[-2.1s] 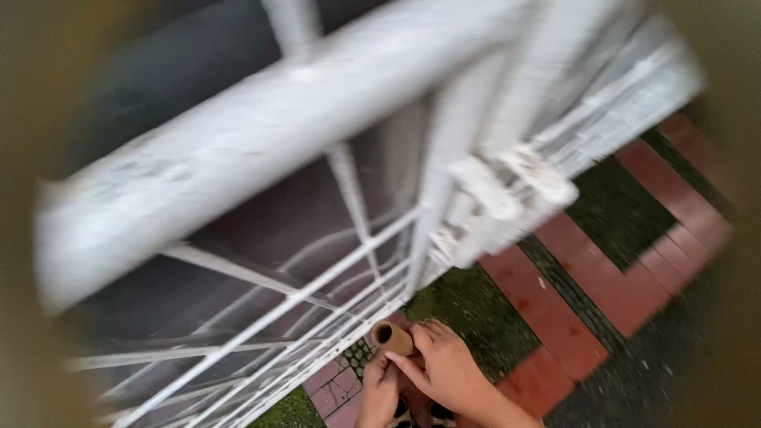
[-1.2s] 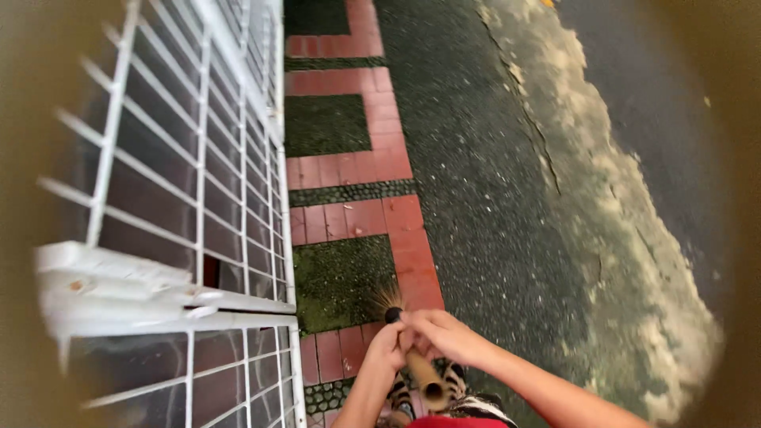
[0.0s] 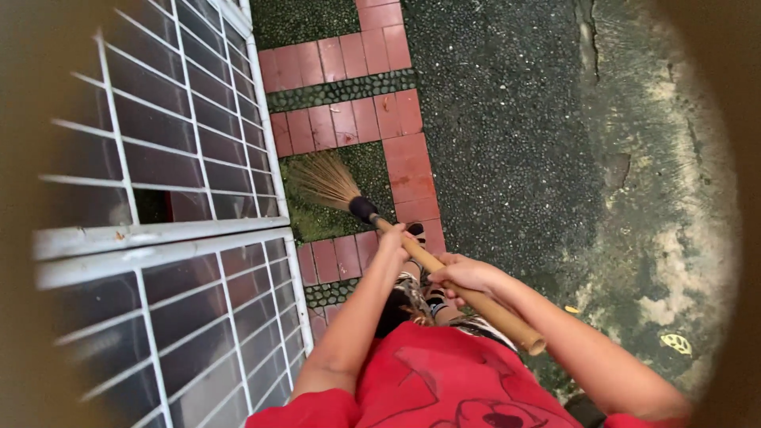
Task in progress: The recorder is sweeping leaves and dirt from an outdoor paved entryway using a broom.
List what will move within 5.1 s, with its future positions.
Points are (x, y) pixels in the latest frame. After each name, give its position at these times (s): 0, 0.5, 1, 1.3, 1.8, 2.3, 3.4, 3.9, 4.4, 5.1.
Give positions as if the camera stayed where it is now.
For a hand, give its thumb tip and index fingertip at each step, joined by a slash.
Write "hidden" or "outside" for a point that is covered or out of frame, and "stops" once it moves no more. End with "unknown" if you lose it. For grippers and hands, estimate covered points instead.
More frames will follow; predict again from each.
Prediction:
stick broom with bamboo handle: (410, 246) (445, 209) (485, 144) (483, 121) (466, 90) (471, 25) (416, 28) outside (418, 14) outside
small orange leaf: hidden (395, 92) (395, 92) (395, 92) (404, 71) (414, 48) (552, 64) stops
left hand: (409, 226)/(410, 232) (444, 195)/(446, 202) (444, 139)/(447, 145) (455, 120)/(458, 124) (473, 99)/(462, 101) (482, 38)/(470, 49) (428, 45)/(419, 51) outside (418, 32)/(412, 41) outside/(471, 1)
right hand: (431, 278)/(426, 271) (465, 239)/(460, 224) (532, 153)/(514, 134) (489, 116)/(501, 115) (491, 67)/(495, 77) outside/(529, 4) outside/(471, 1) outside outside outside

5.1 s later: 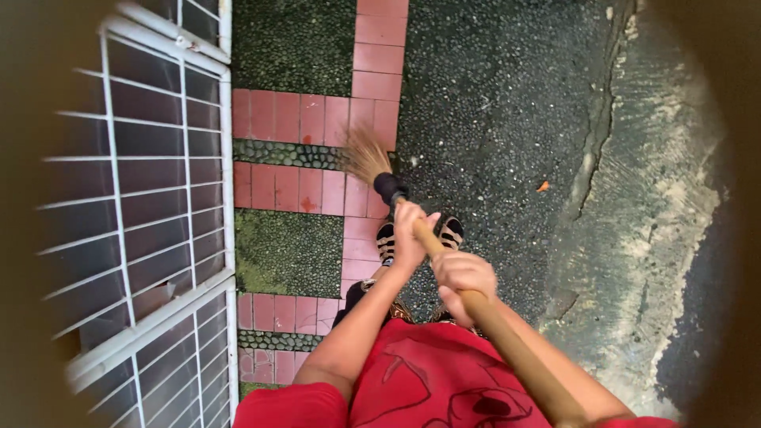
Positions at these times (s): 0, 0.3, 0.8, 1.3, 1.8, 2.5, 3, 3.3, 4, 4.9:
stick broom with bamboo handle: (422, 233) (542, 240) (516, 235) (649, 273) (511, 236) (558, 238) (717, 311) (656, 271) (633, 181) outside
left hand: (441, 215)/(426, 224) (558, 241)/(540, 236) (525, 225)/(507, 228) (666, 283)/(641, 271) (517, 234)/(501, 231) (556, 228)/(536, 230) (707, 308)/(685, 298) (642, 263)/(626, 258) (621, 180)/(605, 178) outside
right hand: (442, 287)/(454, 294) (563, 278)/(568, 291) (564, 294)/(574, 306) (653, 321)/(661, 339) (532, 280)/(536, 293) (602, 287)/(604, 300) (754, 358)/(753, 369) (707, 327)/(703, 336) (700, 222)/(695, 233) outside

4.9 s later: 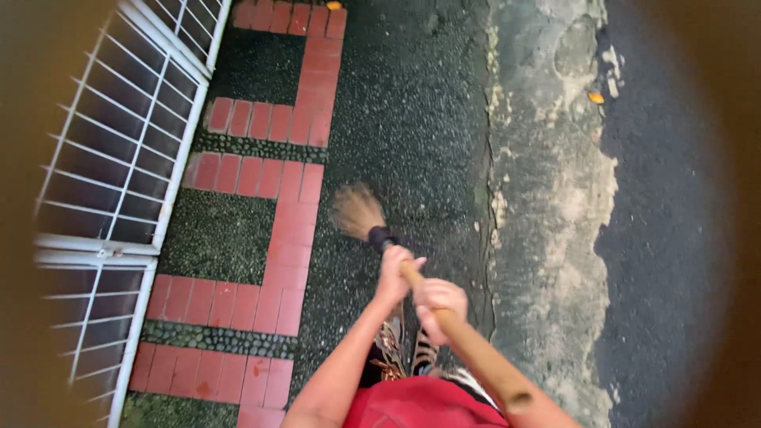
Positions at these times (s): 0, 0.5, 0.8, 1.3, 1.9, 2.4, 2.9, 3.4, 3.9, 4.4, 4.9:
stick broom with bamboo handle: (409, 272) (436, 177) (382, 122) (437, 42) (392, 13) outside outside outside outside outside outside
yellow-orange leaf: (334, 5) (334, 5) (334, 5) (334, 5) (334, 5) (334, 5) (334, 5) (334, 5) (334, 5) (334, 5) outside
left hand: (425, 262)/(411, 264) (459, 186)/(446, 184) (401, 133)/(388, 134) (455, 66)/(442, 69) (411, 43)/(402, 43) outside outside outside outside outside outside
right hand: (421, 308)/(425, 310) (424, 182)/(436, 187) (385, 127)/(392, 130) (446, 14)/(456, 17) outside outside outside outside outside outside outside

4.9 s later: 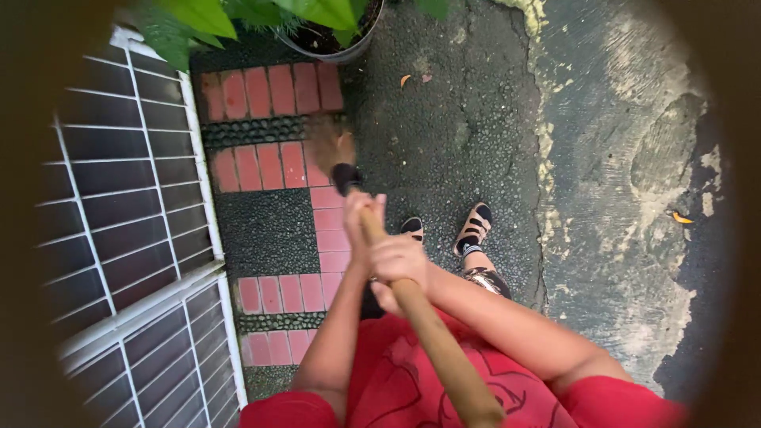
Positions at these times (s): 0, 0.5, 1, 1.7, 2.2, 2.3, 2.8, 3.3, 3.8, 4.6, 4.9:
stick broom with bamboo handle: (370, 221) (487, 196) (474, 200) (503, 157) (602, 146) (572, 132) (491, 125) (535, 98) (620, 113) (637, 143) (649, 146)
yellow-orange leaf: (344, 139) (404, 131) (546, 134) stops
small curled orange leaf: (404, 80) (404, 80) (404, 80) (404, 80) (404, 80) (404, 80) (404, 80) (404, 80) (498, 52) (543, 57) (543, 57)
left hand: (381, 197)/(372, 206) (501, 181)/(485, 182) (477, 180)/(466, 189) (508, 153)/(494, 157) (611, 157)/(593, 154) (576, 136)/(558, 135) (491, 115)/(479, 117) (537, 101)/(521, 101) (618, 126)/(600, 123) (632, 150)/(613, 149) (648, 157)/(625, 154)
right hand: (378, 284)/(390, 279) (501, 243)/(514, 256) (494, 251)/(504, 253) (530, 204)/(537, 204) (600, 175)/(617, 185) (584, 167)/(598, 172) (498, 157)/(510, 159) (564, 136)/(581, 138) (659, 127)/(665, 141) (685, 163)/(696, 175) (683, 183)/(705, 196)

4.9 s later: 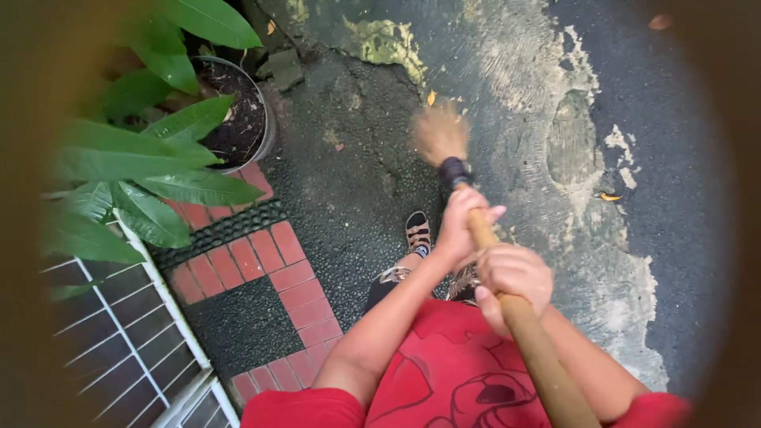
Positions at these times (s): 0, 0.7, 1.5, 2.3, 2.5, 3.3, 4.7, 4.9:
stick broom with bamboo handle: (479, 226) (559, 237) (687, 226) (713, 206) (727, 185) (668, 82) outside outside
yellow-orange leaf: (458, 164) (458, 164) hidden (612, 147) (615, 141) (615, 141) (615, 141) hidden
small curled orange leaf: (430, 97) (430, 97) (430, 97) (430, 97) (430, 97) (533, 10) outside outside
left hand: (502, 213)/(483, 215) (573, 227)/(555, 226) (683, 213)/(665, 216) (710, 195)/(687, 198) (724, 171)/(703, 178) (683, 83)/(656, 88) outside outside
right hand: (481, 286)/(499, 294) (570, 286)/(588, 296) (736, 276)/(754, 286) outside outside (710, 115)/(731, 128) outside outside

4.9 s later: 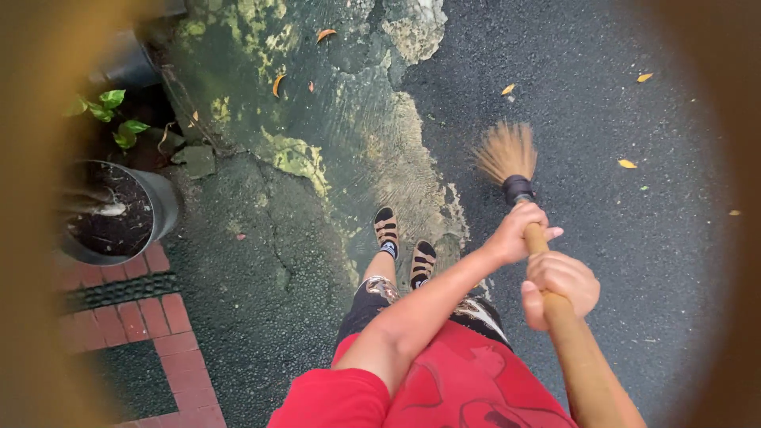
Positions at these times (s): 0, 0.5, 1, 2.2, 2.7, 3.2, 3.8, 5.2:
stick broom with bamboo handle: (535, 238) (390, 194) (458, 96) (251, 63) outside (299, 3) outside outside
narrow reddish-brown leaf: (326, 34) (326, 34) (326, 34) (326, 34) (326, 34) (326, 34) (326, 34) (393, 20)
left hand: (558, 235)/(540, 229) (412, 185)/(395, 190) (492, 102)/(473, 104) (295, 65)/(281, 77) outside/(380, 8) (339, 23)/(329, 31) outside outside
right hand: (532, 274)/(545, 289) (404, 235)/(418, 242) (456, 119)/(474, 128) (229, 55)/(251, 58) outside outside outside outside

